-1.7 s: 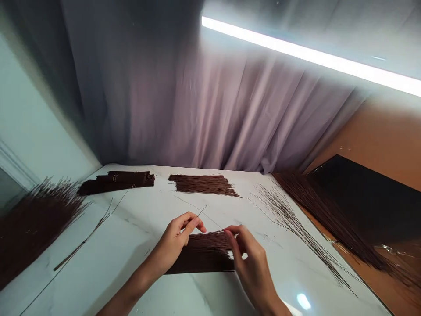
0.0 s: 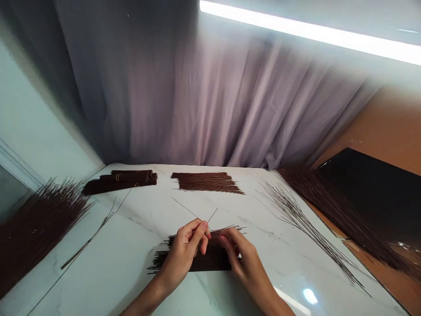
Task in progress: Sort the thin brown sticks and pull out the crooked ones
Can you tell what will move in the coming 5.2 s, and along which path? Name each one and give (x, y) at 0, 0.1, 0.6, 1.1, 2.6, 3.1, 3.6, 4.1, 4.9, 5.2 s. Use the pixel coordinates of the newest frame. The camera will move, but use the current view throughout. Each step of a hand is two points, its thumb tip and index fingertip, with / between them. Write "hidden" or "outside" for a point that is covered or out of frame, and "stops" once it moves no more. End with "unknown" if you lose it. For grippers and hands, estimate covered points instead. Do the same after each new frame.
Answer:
thin brown stick: (208, 221) (208, 223) (210, 231) hidden hidden hidden hidden (202, 231) hidden hidden
thin brown stick: (193, 215) (197, 216) (196, 216) (198, 219) (197, 230) (198, 225) (199, 219) (200, 214) hidden hidden
left hand: (208, 219)/(209, 238) (213, 230)/(212, 252) (209, 227)/(207, 249) (213, 233)/(210, 255) (219, 248)/(211, 257) (232, 261)/(220, 264) (218, 245)/(210, 256) (205, 228)/(203, 235) (201, 231)/(204, 240) (198, 230)/(202, 240)
right hand: (224, 238)/(220, 246) (222, 244)/(220, 254) (230, 254)/(225, 264) (235, 254)/(229, 265) (247, 234)/(244, 241) (223, 243)/(212, 235) (238, 233)/(230, 228) (203, 266)/(204, 265) (295, 214)/(296, 213) (235, 222)/(231, 215)

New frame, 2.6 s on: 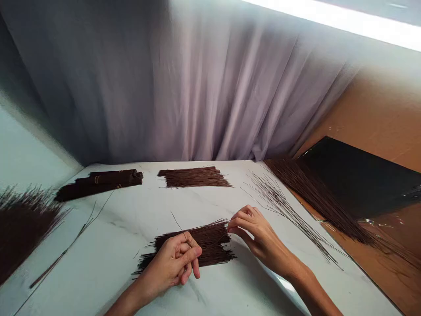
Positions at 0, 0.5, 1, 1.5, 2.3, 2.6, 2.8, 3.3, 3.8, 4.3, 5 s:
thin brown stick: (182, 229) (183, 224) (184, 218) (185, 212) hidden hidden hidden hidden hidden hidden hidden
thin brown stick: hidden hidden hidden hidden hidden hidden (198, 224) (192, 218) (186, 216) (184, 219) (183, 221)
thin brown stick: hidden hidden hidden hidden hidden hidden hidden hidden (189, 202) (188, 196) (190, 191)
left hand: (205, 245)/(197, 254) (217, 256)/(207, 260) (204, 242)/(197, 253) (189, 227)/(188, 234) (188, 228)/(191, 237) (185, 228)/(189, 237) (183, 227)/(187, 235) (180, 225)/(187, 234) (184, 223)/(192, 228) (185, 221)/(185, 231) (185, 224)/(183, 235)
right hand: (232, 228)/(230, 234) (209, 239)/(197, 233) (224, 228)/(216, 224) (188, 266)/(190, 263) (278, 203)/(279, 201) (221, 216)/(217, 209) (214, 190)/(209, 187) (210, 180)/(208, 183) (220, 213)/(216, 212) (212, 204)/(209, 206) (212, 192)/(208, 192)

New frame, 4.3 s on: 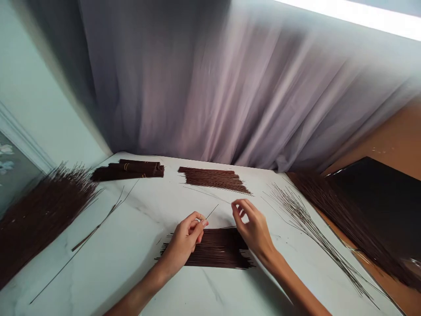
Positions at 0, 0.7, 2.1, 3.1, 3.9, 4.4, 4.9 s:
thin brown stick: (207, 218) (206, 219) (205, 213) (214, 219) (218, 222) (214, 230) hidden
thin brown stick: (210, 196) (211, 191) (192, 208) (198, 206) (196, 209) (194, 211) (200, 215)
left hand: (208, 220)/(206, 229) (208, 222)/(204, 233) (205, 214)/(207, 227) (212, 219)/(212, 235) (231, 255)/(227, 279) (209, 221)/(215, 247) (217, 232)/(211, 243)
right hand: (234, 208)/(232, 210) (234, 196)/(230, 196) (225, 235)/(220, 238) (237, 249)/(231, 256) (241, 229)/(239, 236) (235, 250)/(235, 259) (245, 224)/(247, 231)

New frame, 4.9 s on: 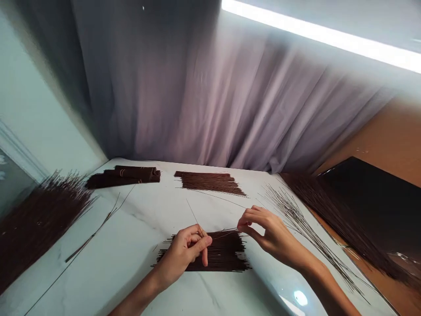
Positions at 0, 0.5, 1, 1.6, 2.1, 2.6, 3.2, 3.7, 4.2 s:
thin brown stick: hidden hidden hidden (209, 226) (213, 222) (218, 227) (198, 222) hidden hidden
left hand: (212, 235)/(207, 246) (209, 233)/(207, 246) (210, 234)/(205, 248) (205, 227)/(201, 241) (204, 227)/(200, 240) (208, 233)/(202, 246) (200, 217)/(201, 225) (205, 231)/(209, 233) (202, 228)/(204, 237)
right hand: (240, 226)/(241, 233) (241, 222)/(240, 228) (214, 222)/(206, 214) (223, 222)/(218, 223) (247, 214)/(243, 219) (245, 213)/(243, 217) (195, 248)/(190, 258) (258, 216)/(262, 227) (245, 207)/(244, 204)

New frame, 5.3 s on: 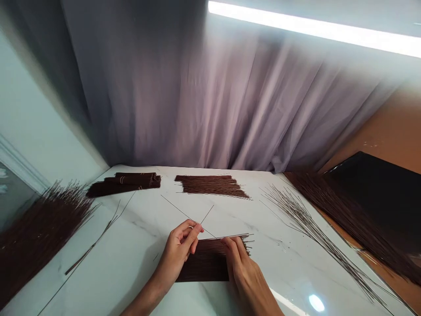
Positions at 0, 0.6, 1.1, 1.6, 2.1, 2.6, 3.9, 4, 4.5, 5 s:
thin brown stick: (203, 220) (202, 221) (204, 223) (205, 225) (205, 226) (220, 237) (209, 233) (203, 226) (211, 234) (210, 231)
left hand: (203, 223)/(202, 234) (200, 223)/(200, 234) (201, 226)/(202, 237) (203, 225)/(203, 236) (203, 229)/(202, 242) (213, 243)/(213, 262) (208, 233)/(204, 253) (203, 228)/(202, 245) (202, 227)/(208, 246) (207, 232)/(206, 243)
right hand: (235, 257)/(219, 240) (227, 252)/(221, 250) (229, 251)/(224, 256) (227, 254)/(221, 255) (227, 254)/(221, 255) (228, 240)/(227, 253) (228, 234)/(223, 242) (225, 255)/(220, 264) (236, 242)/(236, 249) (247, 220)/(247, 226)

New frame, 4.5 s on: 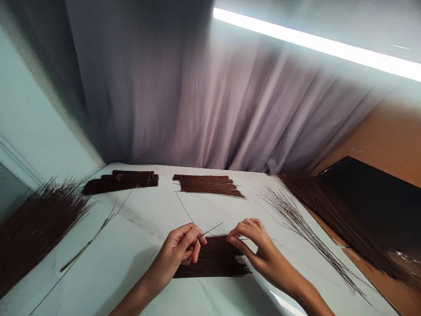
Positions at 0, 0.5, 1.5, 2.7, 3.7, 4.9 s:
thin brown stick: (189, 216) (186, 215) hidden (213, 224) (215, 227) hidden
left hand: (200, 225)/(205, 243) (204, 229)/(203, 240) (202, 230)/(199, 240) (200, 231)/(197, 243) (201, 234)/(196, 245) (198, 239)/(200, 243)
right hand: (232, 239)/(232, 245) (243, 218)/(243, 224) (204, 213)/(204, 213) (243, 231)/(242, 239) (245, 224)/(241, 229) unknown

